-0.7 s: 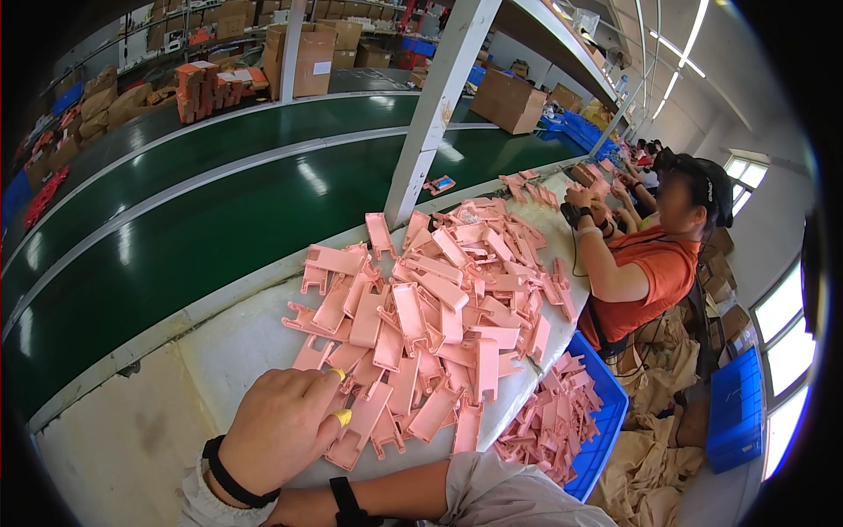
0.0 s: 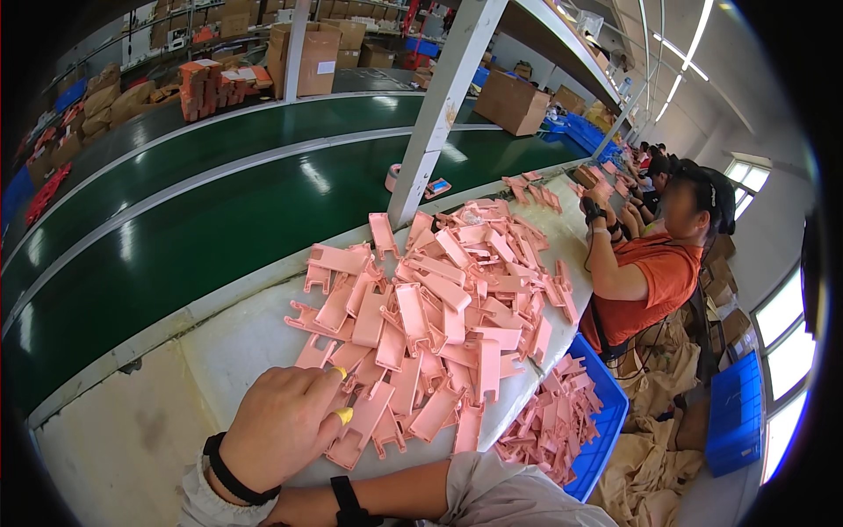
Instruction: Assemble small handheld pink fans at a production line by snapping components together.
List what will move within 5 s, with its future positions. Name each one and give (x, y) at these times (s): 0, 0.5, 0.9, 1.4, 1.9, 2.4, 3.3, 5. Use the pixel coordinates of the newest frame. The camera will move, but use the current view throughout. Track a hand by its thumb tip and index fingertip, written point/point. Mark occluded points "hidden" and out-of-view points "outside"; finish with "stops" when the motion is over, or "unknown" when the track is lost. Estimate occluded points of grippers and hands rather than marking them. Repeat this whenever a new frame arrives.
partly assembled pink handheld fan: (396, 178) (396, 178) (396, 178) (396, 178) (396, 178) (396, 178) (396, 178) (230, 389)
left hand: (334, 415)/(337, 381) (333, 413)/(333, 386) (333, 413)/(334, 385) (330, 412)/(328, 368) (379, 433)/(356, 346) outside/(411, 487) unknown
right hand: outside outside outside outside outside outside (324, 296)/(294, 259) (236, 389)/(232, 355)

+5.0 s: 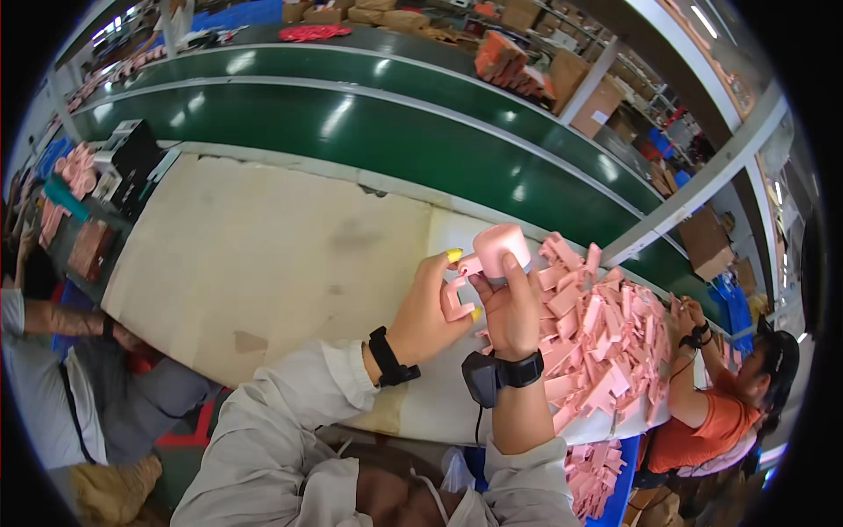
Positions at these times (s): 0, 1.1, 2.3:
partly assembled pink handheld fan: (490, 257) (454, 326) (515, 333)
left hand: (477, 311)/(455, 257) (404, 289)/(417, 297) (425, 347)/(427, 333)
right hand: (511, 257)/(507, 241) (443, 344)/(466, 293) (478, 352)/(487, 328)

